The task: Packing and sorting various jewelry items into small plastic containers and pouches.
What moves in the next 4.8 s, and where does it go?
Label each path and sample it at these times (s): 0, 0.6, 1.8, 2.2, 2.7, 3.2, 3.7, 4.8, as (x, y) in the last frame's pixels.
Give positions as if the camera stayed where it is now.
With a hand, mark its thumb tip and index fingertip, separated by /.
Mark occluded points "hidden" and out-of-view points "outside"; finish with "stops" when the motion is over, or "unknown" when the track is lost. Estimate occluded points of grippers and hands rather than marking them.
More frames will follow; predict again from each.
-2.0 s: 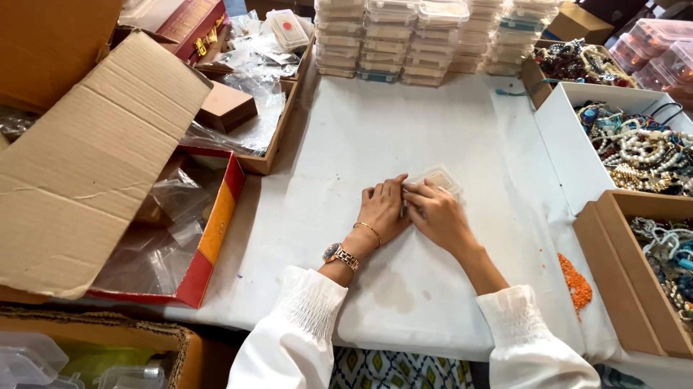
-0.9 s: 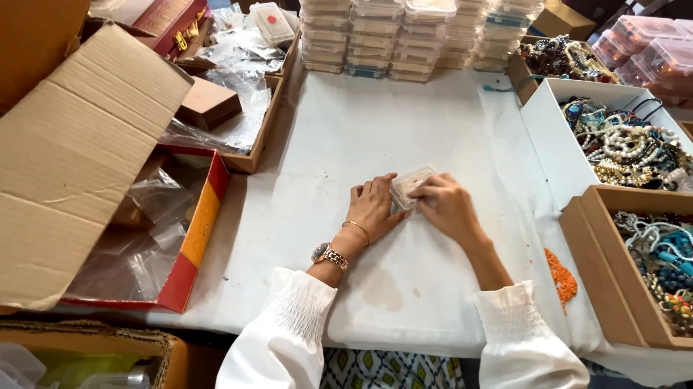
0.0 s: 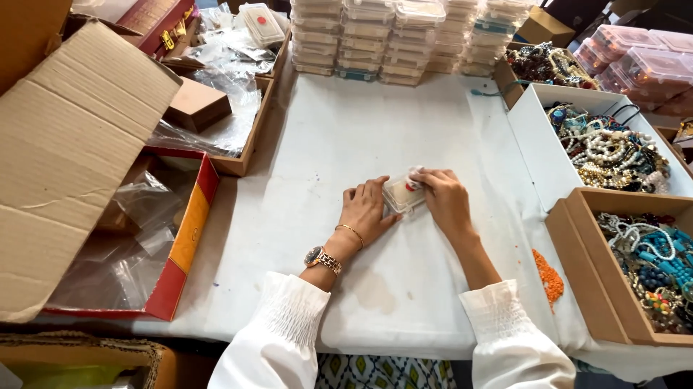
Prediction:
small clear plastic box with red sticker: (406, 191) (407, 191) (408, 194) (406, 191) (411, 190) (413, 190) (414, 191) (421, 188)
small pale pink cloth: (415, 175) (421, 174) (420, 177) (400, 210) (388, 198) (389, 205) (393, 208) (474, 177)
left hand: (399, 218)/(384, 176) (400, 218)/(385, 176) (400, 219)/(385, 178) (398, 220)/(383, 178) (397, 219)/(384, 179) (392, 218)/(384, 182) (396, 220)/(384, 184) (405, 214)/(412, 189)
right hand: (419, 189)/(410, 176) (424, 185)/(415, 174) (427, 186)/(416, 175) (404, 208)/(400, 203) (400, 204)/(393, 196) (398, 207)/(389, 200) (403, 209)/(397, 202) (427, 180)/(431, 165)

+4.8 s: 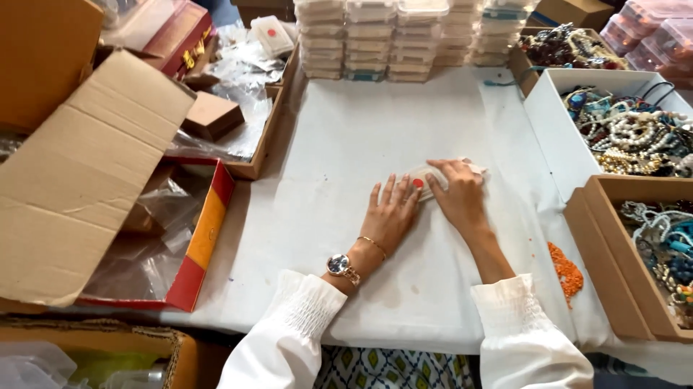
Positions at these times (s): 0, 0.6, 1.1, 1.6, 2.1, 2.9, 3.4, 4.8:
small clear plastic box with red sticker: (424, 183) (418, 187) (414, 185) (411, 185) (411, 185) (412, 185) (405, 155) outside
small pale pink cloth: (475, 170) (475, 170) (457, 173) (431, 168) (426, 165) (469, 171) hidden hidden
left hand: (411, 209)/(416, 184) (408, 217)/(407, 187) (407, 212)/(404, 190) (402, 205)/(387, 169) (403, 207)/(388, 171) (400, 207)/(397, 180) (388, 182)/(381, 157) (420, 204)/(417, 174)
right hand: (430, 175)/(433, 159) (420, 207)/(422, 184) (461, 185)/(456, 173) (435, 181)/(427, 176) (430, 183)/(420, 174) (464, 164)/(464, 149) (420, 176)/(420, 153) (424, 5)/outside

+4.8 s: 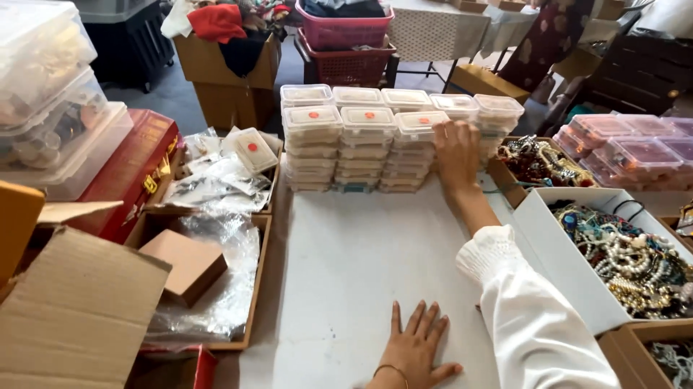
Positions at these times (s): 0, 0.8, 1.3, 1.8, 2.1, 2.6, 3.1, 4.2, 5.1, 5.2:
small pale pink cloth: hidden hidden (484, 385) outside outside outside (466, 383) outside outside outside
left hand: (457, 369)/(440, 318) (467, 374)/(451, 323) (472, 384)/(480, 359) outside outside/(490, 384) outside/(472, 378) (452, 374)/(448, 374) outside/(462, 374) (459, 380)/(455, 376) (460, 381)/(455, 378)
right hand: (433, 140)/(435, 126) (478, 308)/(476, 277) outside/(503, 379) outside outside (670, 243)/(677, 233) (562, 219)/(564, 207) (592, 229)/(591, 215) (604, 207)/(608, 208) (588, 199)/(591, 198)

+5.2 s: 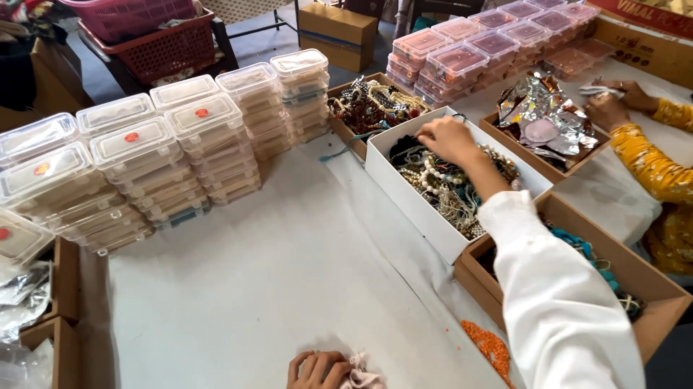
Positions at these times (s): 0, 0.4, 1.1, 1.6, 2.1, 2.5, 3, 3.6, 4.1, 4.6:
small pale pink cloth: (363, 376) (362, 373) (360, 375) (364, 375) (362, 375) (361, 375) (362, 373) (365, 383) outside outside
olive green beaded necklace: hidden hidden hidden hidden hidden hidden (412, 151) (420, 113) (258, 331) (266, 370)
left hand: (348, 371)/(344, 370) (349, 370)/(343, 371) (349, 373)/(345, 372) (349, 372)/(344, 372) (348, 372)/(344, 371) (350, 374)/(344, 371) (349, 372)/(343, 372) (346, 384)/(348, 361) outside/(353, 388) outside/(253, 386)
right hand: (417, 139)/(421, 135) (399, 155)/(404, 139) (437, 125)/(445, 114) (422, 145)/(430, 130) (429, 125)/(429, 112) (400, 178)/(399, 172) (407, 132)/(410, 129) (442, 38)/(443, 37) (286, 272)/(278, 248) (293, 386)/(280, 369)

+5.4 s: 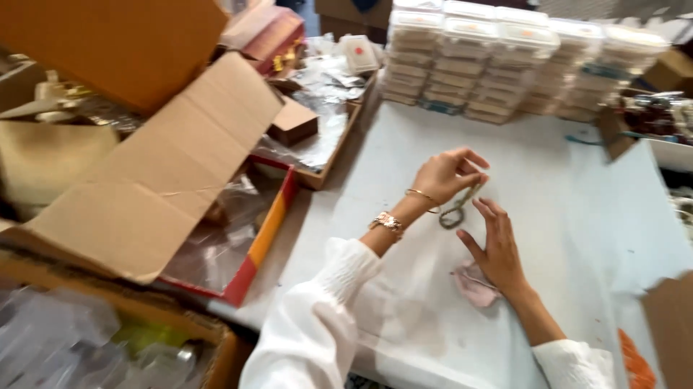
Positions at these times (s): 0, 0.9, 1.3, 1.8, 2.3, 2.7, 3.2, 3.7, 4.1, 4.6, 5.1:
small pale pink cloth: (474, 284) (474, 284) (474, 284) (474, 284) (474, 284) (474, 284) (474, 284) (474, 284) (481, 284) (478, 222) (449, 221)
olive green beaded necklace: (459, 203) (493, 205) (485, 204) (478, 183) (484, 215) (481, 215) (478, 219) (485, 223) (485, 221) (472, 219) (499, 219)
left hand: (486, 180)/(482, 172) (485, 164)/(492, 167) (469, 170)/(469, 166) (455, 153)/(457, 146) (448, 202)/(443, 197) (437, 212)/(442, 189) (439, 222)/(430, 216) (445, 220)/(438, 210) (446, 223)/(439, 217) stops
right hand: (462, 230)/(477, 201) (506, 209)/(493, 198) (499, 217)/(491, 205) (516, 223)/(516, 213) (525, 222)/(528, 215) (516, 223)/(522, 206) (521, 228)/(520, 223) (517, 249)/(515, 237) (489, 280)/(478, 269) (492, 228)/(480, 219) (474, 230)/(461, 216)

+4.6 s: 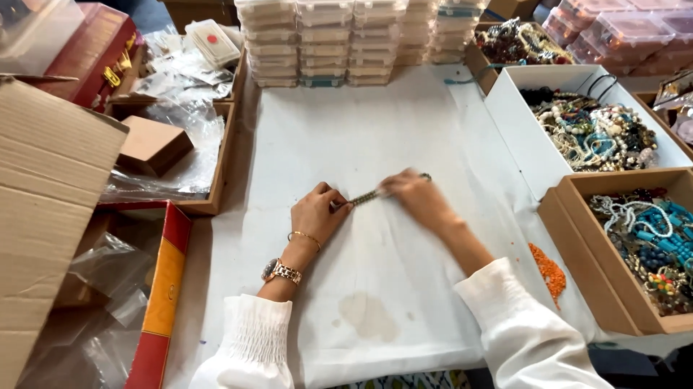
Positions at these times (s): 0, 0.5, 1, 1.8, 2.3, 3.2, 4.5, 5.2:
small pale pink cloth: (384, 191) (358, 202) (439, 164) (427, 180) (408, 171) (390, 190) (415, 178) (424, 174)
olive green beaded necklace: (376, 193) (399, 185) (391, 191) (389, 194) (384, 193) (376, 198) (386, 193) (387, 190)
right hand: (397, 195)/(384, 190) (381, 204)/(365, 195) (441, 171)/(436, 156) (423, 184)/(426, 177) (409, 179)/(410, 174) (396, 197)/(386, 188) (420, 183)/(405, 175) (425, 179)/(414, 173)

